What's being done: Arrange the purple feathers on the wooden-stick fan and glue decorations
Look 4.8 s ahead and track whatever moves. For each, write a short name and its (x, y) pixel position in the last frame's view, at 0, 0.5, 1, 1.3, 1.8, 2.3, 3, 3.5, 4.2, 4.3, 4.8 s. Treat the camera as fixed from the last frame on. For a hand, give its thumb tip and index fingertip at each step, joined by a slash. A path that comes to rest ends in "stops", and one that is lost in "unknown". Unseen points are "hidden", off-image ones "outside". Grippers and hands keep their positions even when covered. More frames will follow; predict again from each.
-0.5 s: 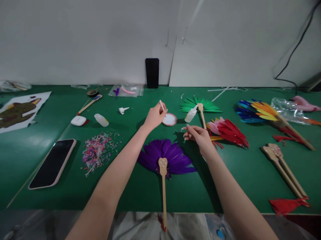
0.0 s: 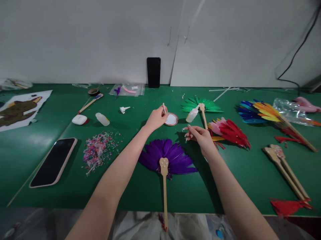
pink tweezers: (166, 111) (166, 107) (161, 93) (129, 82) (143, 104) (155, 130) (164, 137) (168, 140) (162, 142) stops
left hand: (168, 114)/(168, 114) (171, 110)/(170, 107) (180, 90)/(171, 78) (143, 68)/(149, 69) (178, 104)/(173, 79) (178, 123)/(180, 120) (176, 117)/(167, 143) (177, 122)/(184, 138) (185, 121)/(185, 138) (185, 125)/(185, 140) (183, 119)/(170, 159)
right hand: (188, 126)/(186, 130) (185, 128)/(184, 130) (181, 117)/(179, 119) (184, 92)/(172, 104) (218, 79)/(194, 116) (197, 85)/(189, 122) (193, 84)/(186, 117) (197, 85)/(193, 124) (212, 83)/(204, 127) (213, 83)/(206, 128) (209, 89)/(205, 134)

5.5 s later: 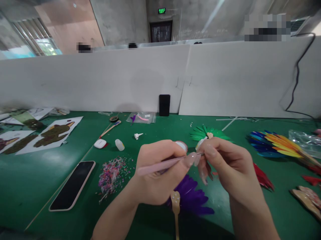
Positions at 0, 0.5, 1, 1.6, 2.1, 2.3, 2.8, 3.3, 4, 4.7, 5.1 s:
pink tweezers: (170, 163) (176, 150) (180, 172) (188, 189) (187, 187) (185, 186) (189, 188) (186, 188) (181, 187) (177, 190) (174, 188)
left hand: (191, 158)/(183, 174) (190, 149)/(180, 158) (199, 171)/(188, 185) (195, 172)/(187, 196) (190, 172)/(191, 197) (190, 176)/(196, 190) (195, 174)/(188, 199) (196, 174)/(199, 188) (197, 177)/(201, 189) (191, 177)/(193, 194) (199, 178)/(193, 196)
right hand: (203, 147)/(201, 163) (209, 148)/(203, 165) (215, 145)/(208, 164) (215, 147)/(211, 168) (209, 146)/(210, 168) (209, 148)/(212, 171) (211, 144)/(209, 168) (212, 148)/(216, 174) (210, 152)/(211, 173) (206, 157)/(211, 177) (207, 158)/(215, 181)

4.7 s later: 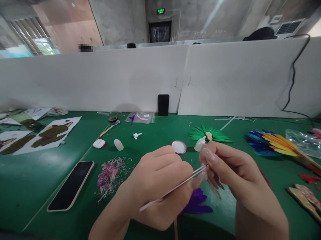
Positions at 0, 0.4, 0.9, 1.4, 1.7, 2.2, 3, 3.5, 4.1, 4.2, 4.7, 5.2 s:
pink tweezers: (175, 187) (172, 185) (183, 191) (177, 183) (173, 181) (179, 182) (175, 177) (173, 177) (176, 183) (176, 183) (179, 187) (183, 189)
left hand: (189, 175)/(190, 191) (197, 176)/(190, 193) (191, 176)/(187, 187) (186, 176)/(173, 194) (184, 171)/(172, 193) (182, 168)/(182, 183) (190, 163)/(190, 178) (193, 164)/(191, 180) (190, 171)/(190, 181) (190, 171)/(190, 179) (185, 173)/(192, 186) (192, 170)/(194, 186)
right hand: (203, 155)/(209, 175) (205, 156)/(212, 179) (201, 153)/(206, 169) (195, 155)/(197, 172) (191, 153)/(197, 175) (190, 142)/(194, 166) (206, 141)/(201, 163) (203, 144)/(202, 164) (203, 146)/(201, 166) (203, 146)/(201, 167) (203, 146)/(206, 173) (206, 143)/(206, 168)

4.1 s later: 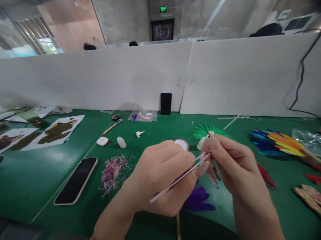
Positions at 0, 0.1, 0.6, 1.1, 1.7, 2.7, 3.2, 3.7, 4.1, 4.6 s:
pink tweezers: (181, 177) (180, 178) (183, 181) (188, 183) (189, 192) (178, 174) (181, 176) (183, 179) stops
left hand: (194, 166)/(195, 175) (195, 166)/(195, 174) (190, 168)/(196, 181) (197, 165)/(199, 181) (212, 178)/(203, 193) (200, 159)/(198, 175) (199, 165)/(196, 175) (196, 168)/(197, 176) (195, 169)/(196, 180) (192, 170)/(194, 181)
right hand: (208, 142)/(205, 162) (207, 142)/(205, 163) (207, 141)/(210, 169) (211, 139)/(210, 164) (219, 139)/(217, 167) (211, 143)/(212, 163) (211, 144)/(210, 162) (211, 145)/(211, 164) (210, 145)/(212, 166) (211, 146)/(214, 169)

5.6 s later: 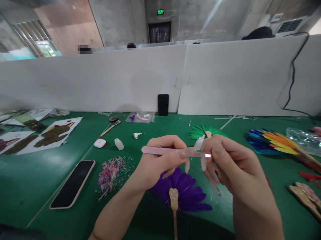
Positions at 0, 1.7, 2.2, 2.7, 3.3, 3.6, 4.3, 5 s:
pink tweezers: (176, 153) (181, 185) (183, 179) (175, 169) (173, 150) (180, 151) (183, 164) (185, 191)
left hand: (192, 152)/(186, 163) (189, 174)/(187, 192) (187, 173)/(186, 186) (189, 164)/(180, 184) (188, 148)/(180, 157) (189, 148)/(182, 162) (201, 159)/(195, 174) (209, 188)/(210, 193)
right hand: (211, 145)/(208, 164) (203, 147)/(212, 170) unknown

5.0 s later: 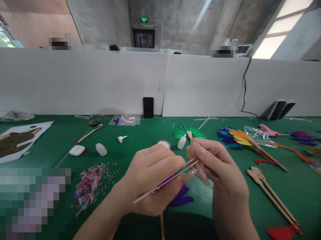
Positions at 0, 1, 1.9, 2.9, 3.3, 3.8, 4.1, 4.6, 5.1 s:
pink tweezers: (167, 181) (161, 164) (169, 156) (164, 174) (166, 166) (160, 159) (157, 163) (155, 165) (155, 171)
left hand: (186, 174)/(187, 178) (179, 158)/(179, 172) (179, 153)/(175, 167) (183, 173)/(185, 178) (184, 167)/(182, 176) (177, 158)/(179, 167) (175, 162)/(177, 169) (175, 166)/(174, 173) (174, 168)/(174, 174)
right hand: (194, 144)/(203, 168) (193, 147)/(193, 163) (200, 147)/(198, 168) (194, 148)/(202, 173) (192, 148)/(197, 172) (187, 143)/(192, 166) (186, 145)/(191, 168) (185, 147)/(188, 168) (187, 147)/(185, 168)

